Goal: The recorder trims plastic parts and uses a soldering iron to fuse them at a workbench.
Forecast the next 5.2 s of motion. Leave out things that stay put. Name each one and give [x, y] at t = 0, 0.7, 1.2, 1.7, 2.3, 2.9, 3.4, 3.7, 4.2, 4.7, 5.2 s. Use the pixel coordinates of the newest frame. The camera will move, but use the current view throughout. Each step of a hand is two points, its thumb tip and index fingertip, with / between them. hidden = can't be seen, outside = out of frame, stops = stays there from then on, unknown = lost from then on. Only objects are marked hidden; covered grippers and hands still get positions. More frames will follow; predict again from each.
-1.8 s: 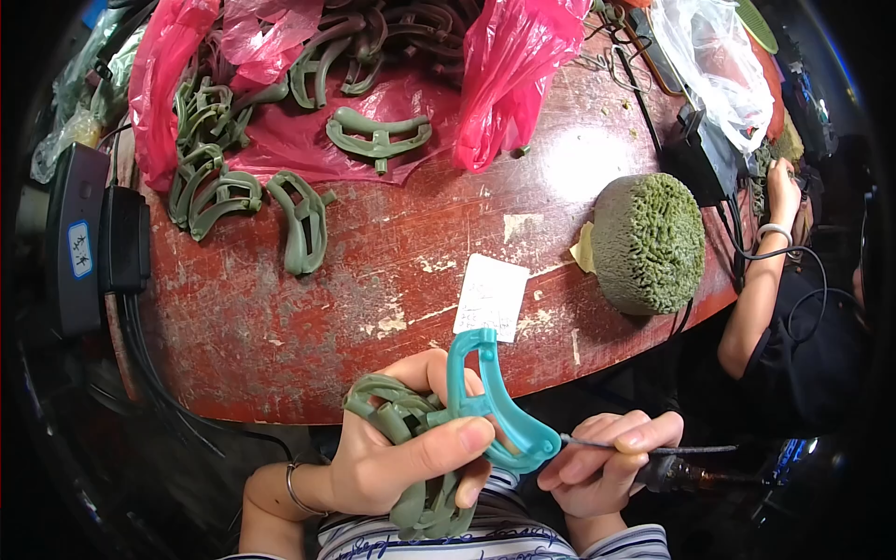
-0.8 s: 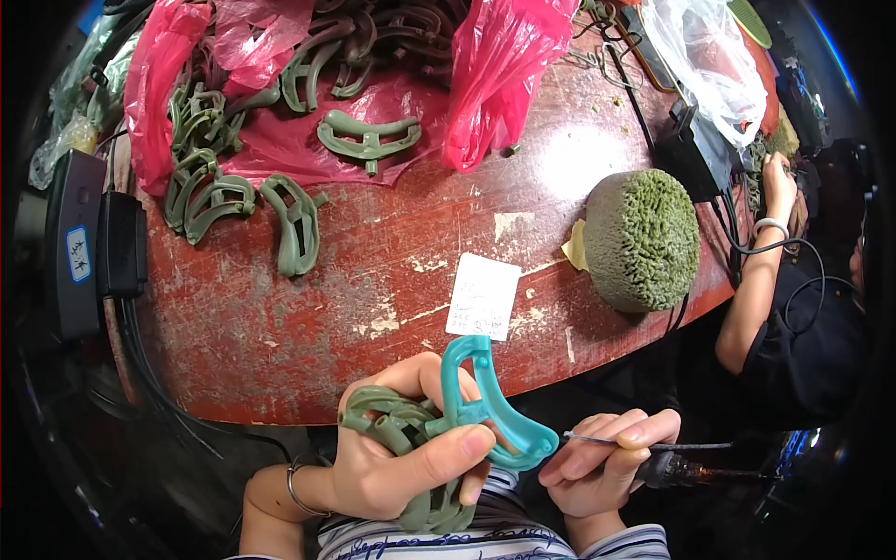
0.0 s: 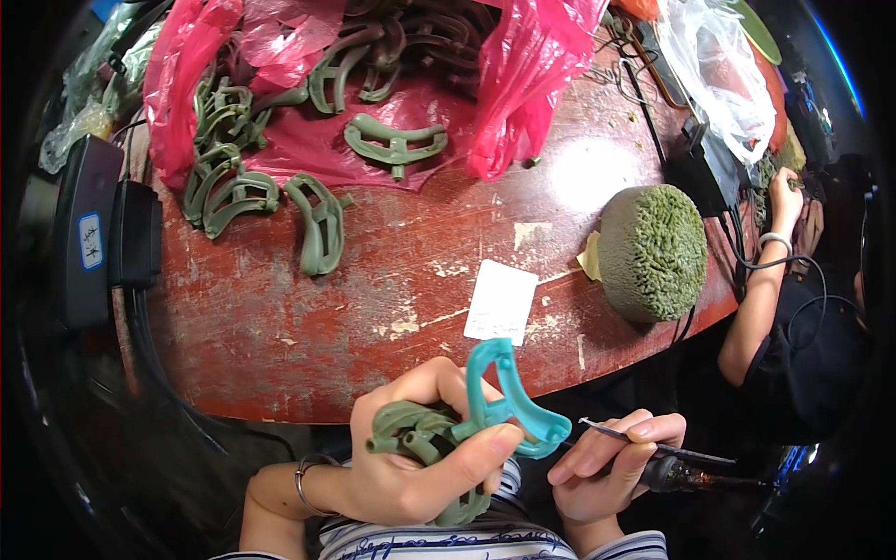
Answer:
teal plastic clip part: [512, 402] [437, 407] [483, 432] [485, 447] [506, 439] [495, 454] [507, 451] [516, 439] [508, 431] [510, 390] [513, 346]
bunch of green plastic parts: [427, 448] [406, 449] [429, 463] [417, 473] [424, 472] [421, 476] [426, 484] [415, 473] [416, 460] [404, 447] [397, 431]
thin metal trimming blade: [655, 447] [605, 387] [604, 357] [578, 373] [588, 370] [583, 379] [594, 380] [588, 374] [646, 377] [612, 392] [607, 359]
black soldering iron: [689, 477] [658, 422] [622, 361] [619, 376] [620, 378] [621, 389] [628, 395] [638, 381] [657, 410] [637, 411] [615, 363]
left hand: [503, 431]/[474, 432] [489, 426]/[458, 452] [510, 455]/[477, 468] [487, 491]/[466, 471] [483, 490]/[470, 468] [493, 484]/[490, 462] [489, 488]/[484, 463] [493, 471]/[475, 461] [492, 445]/[472, 441] [409, 365]/[468, 377] [344, 336]/[444, 365]
right hand: [651, 448]/[632, 429] [587, 391]/[594, 377] [532, 378]/[516, 362] [530, 394]/[504, 388] [529, 395]/[502, 387] [523, 399]/[504, 386] [528, 399]/[503, 388] [536, 385]/[510, 370] [585, 412]/[546, 399] [548, 420]/[530, 402] [549, 366]/[536, 360]

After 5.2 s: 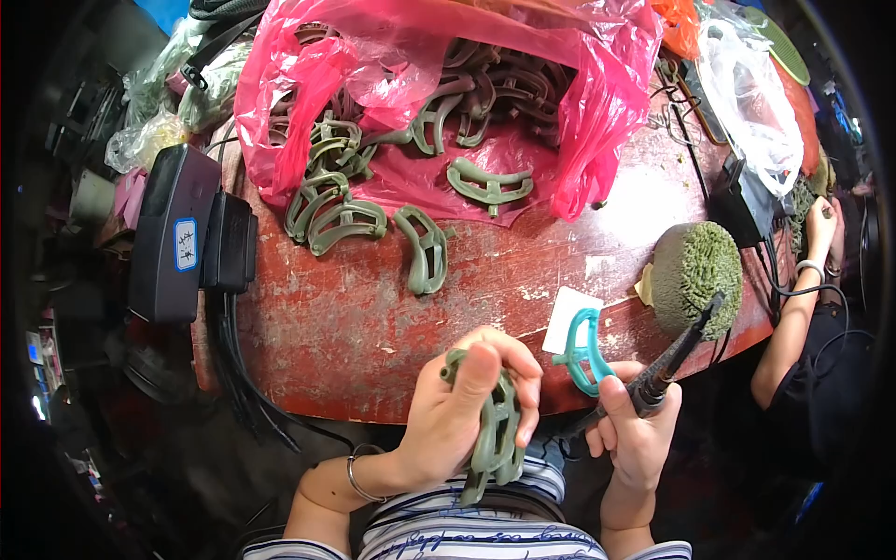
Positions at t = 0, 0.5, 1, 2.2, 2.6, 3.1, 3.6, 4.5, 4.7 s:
teal plastic clip part: [584, 354] [579, 350] [579, 350] [566, 343] [665, 277] [696, 170] stops
bunch of green plastic parts: [490, 420] [494, 396] [517, 379] [426, 397] [415, 401] [413, 391] [408, 388] [423, 374] [419, 380]
thin metal trimming blade: [655, 372] [624, 417] [633, 386] [635, 343] [746, 246] [663, 198] [820, 205] [582, 197] [541, 211]
black soldering iron: [662, 375] [634, 448] [650, 404] [597, 371] [730, 259] [662, 195] [785, 181] [706, 153] [706, 153]
left hand: [462, 339]/[528, 369] [499, 347]/[517, 342] [532, 347]/[554, 318] [442, 331]/[442, 360] [423, 349]/[417, 369] [421, 338]/[423, 355] [415, 331]/[416, 348] [437, 331]/[435, 340] [431, 341]/[446, 329]
right hand: [608, 377]/[596, 373] [558, 451]/[569, 386] [586, 402]/[574, 395] [588, 382]/[609, 355] [701, 287]/[705, 279] [638, 230]/[632, 198] [764, 203]/[770, 198] [545, 227]/[539, 175] [517, 238]/[512, 198]

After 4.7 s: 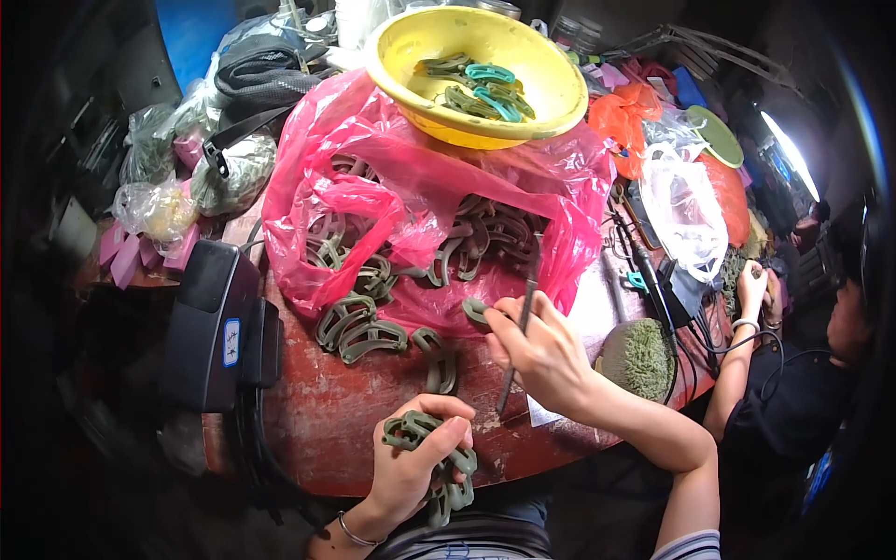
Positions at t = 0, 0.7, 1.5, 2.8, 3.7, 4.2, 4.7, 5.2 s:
bunch of green plastic parts: [437, 456] [448, 454] [498, 423] [486, 86] hidden hidden hidden hidden
thin metal trimming blade: [522, 325] [578, 387] [638, 436] [628, 382] [624, 395] [624, 396] [624, 399] [626, 404]
green plastic clip part: [477, 312] [524, 408] [614, 389] [501, 402] [506, 401] [510, 405] stops
left hand: [458, 424]/[464, 415] [483, 420]/[486, 406] [519, 315]/[535, 319] [519, 391]/[518, 380] [520, 390]/[540, 385] [519, 397]/[542, 390] [521, 399]/[546, 398] [524, 403]/[548, 399]
right hand: [504, 346]/[501, 317] [527, 417]/[530, 384] [599, 410]/[606, 366] [654, 408]/[622, 344] [602, 408]/[583, 405] [612, 403]/[588, 403] [610, 401]/[584, 403] [614, 412]/[580, 409]

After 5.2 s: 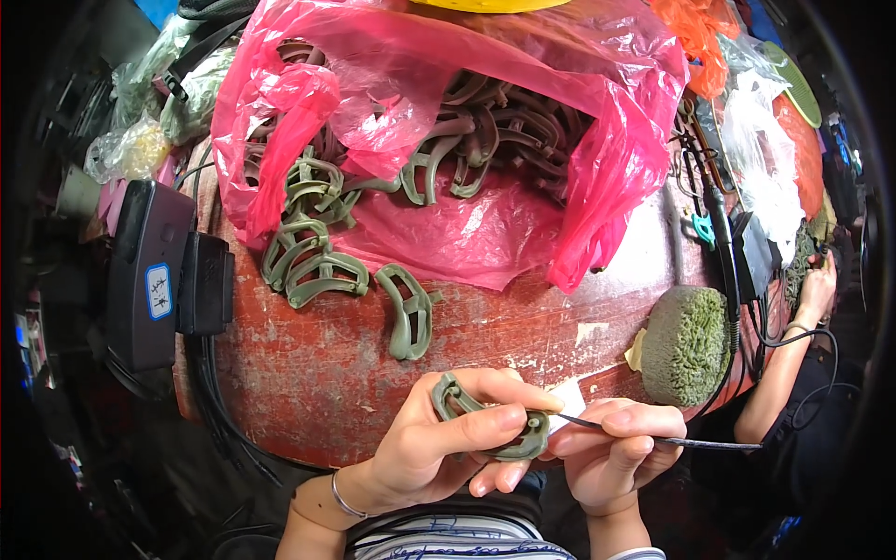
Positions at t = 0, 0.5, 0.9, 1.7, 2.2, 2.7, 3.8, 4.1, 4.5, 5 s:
thin metal trimming blade: [658, 440] [654, 427] [659, 413] [658, 405] [645, 422] [615, 416] [803, 382] [719, 240] [678, 454] [646, 451]
black soldering iron: [717, 210] [717, 210] [717, 210] [717, 210] [717, 210] [717, 210] [717, 210] [711, 194] [648, 405] [590, 462]
green plastic clip part: [490, 421] [501, 429] [503, 430] [512, 442] [514, 430] [536, 404] [557, 470] [542, 450] [518, 449] [519, 449]
left hand: [509, 413]/[550, 407] [520, 426]/[547, 418] [529, 441]/[544, 433] [543, 460]/[543, 447] [561, 460]/[538, 395] [545, 440]/[530, 327] [555, 506]/[580, 417] [544, 485]/[552, 390] [528, 501]/[527, 380] [526, 517]/[520, 389]
right hand: [637, 449]/[594, 425] [649, 434]/[608, 422] [653, 418]/[610, 416] [669, 409]/[611, 414] [620, 430]/[597, 404] [598, 432]/[601, 409] [814, 268]/[779, 250] [711, 209]/[726, 200] [635, 433]/[675, 405] [548, 492]/[600, 460]

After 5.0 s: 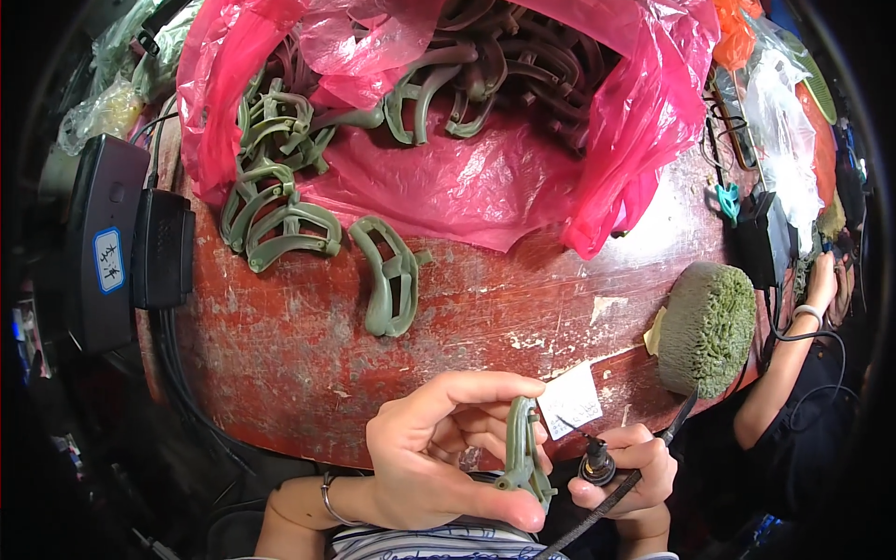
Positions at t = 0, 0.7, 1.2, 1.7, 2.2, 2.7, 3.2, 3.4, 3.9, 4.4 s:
black soldering iron: [596, 456] [589, 454] [589, 454] [588, 453] [606, 453] [593, 454] [616, 458] [611, 461] [602, 458] [594, 454]
left hand: [531, 540]/[525, 376] [540, 514]/[528, 384] [546, 513]/[532, 378] [543, 517]/[528, 379] [518, 542]/[520, 381] [531, 538]/[527, 385] [527, 537]/[524, 380] [540, 517]/[534, 379] [517, 498]/[520, 372] [520, 501]/[516, 370]
right hand: [548, 489]/[607, 455] [547, 490]/[609, 455] [551, 496]/[605, 455] [551, 494]/[605, 454] [570, 491]/[617, 452] [558, 493]/[609, 452] [590, 491]/[625, 450] [563, 497]/[624, 452] [553, 495]/[614, 456] [553, 494]/[611, 453]

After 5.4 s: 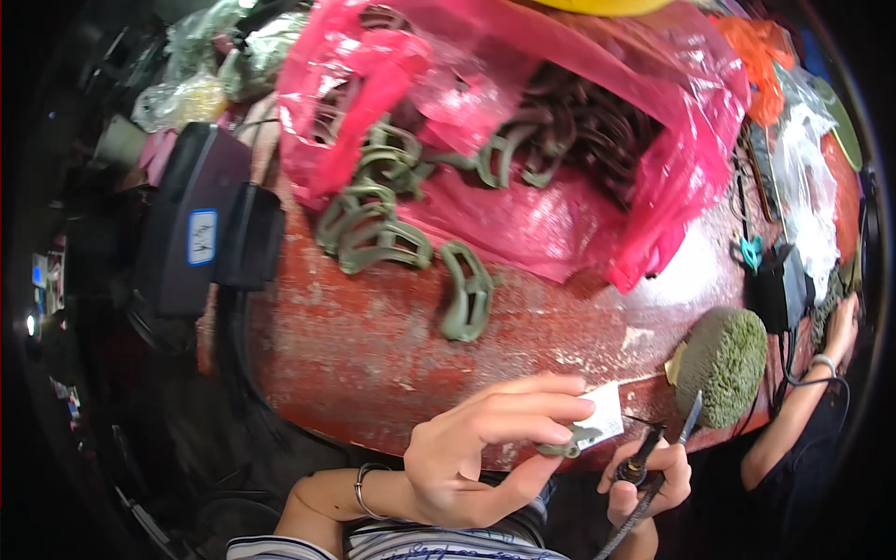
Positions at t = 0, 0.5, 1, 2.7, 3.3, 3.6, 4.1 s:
thin metal trimming blade: [669, 459] [650, 452] [675, 463] [674, 507] [682, 499] [663, 526] [683, 492]
black soldering iron: [638, 459] [610, 446] [677, 427] [693, 534] [702, 521] [682, 553] [686, 520]
green plastic clip part: [564, 442] [518, 429] [475, 413] [500, 477] [494, 483] [494, 488] [504, 482]
green plastic clip part: [466, 290] [466, 290] [539, 380] [579, 474] [575, 459] [569, 462] [566, 480]
left hand: [556, 451]/[547, 424] [494, 317]/[462, 258] [539, 399]/[553, 362] [575, 466]/[593, 440] [565, 452]/[574, 450] [561, 464]/[561, 454] [573, 488]/[588, 412]
right hand: [609, 490]/[639, 461] [580, 491]/[614, 458] [644, 462]/[620, 449] [636, 502]/[638, 481] [665, 500]/[662, 476] [648, 524]/[643, 507] [656, 494]/[625, 489]

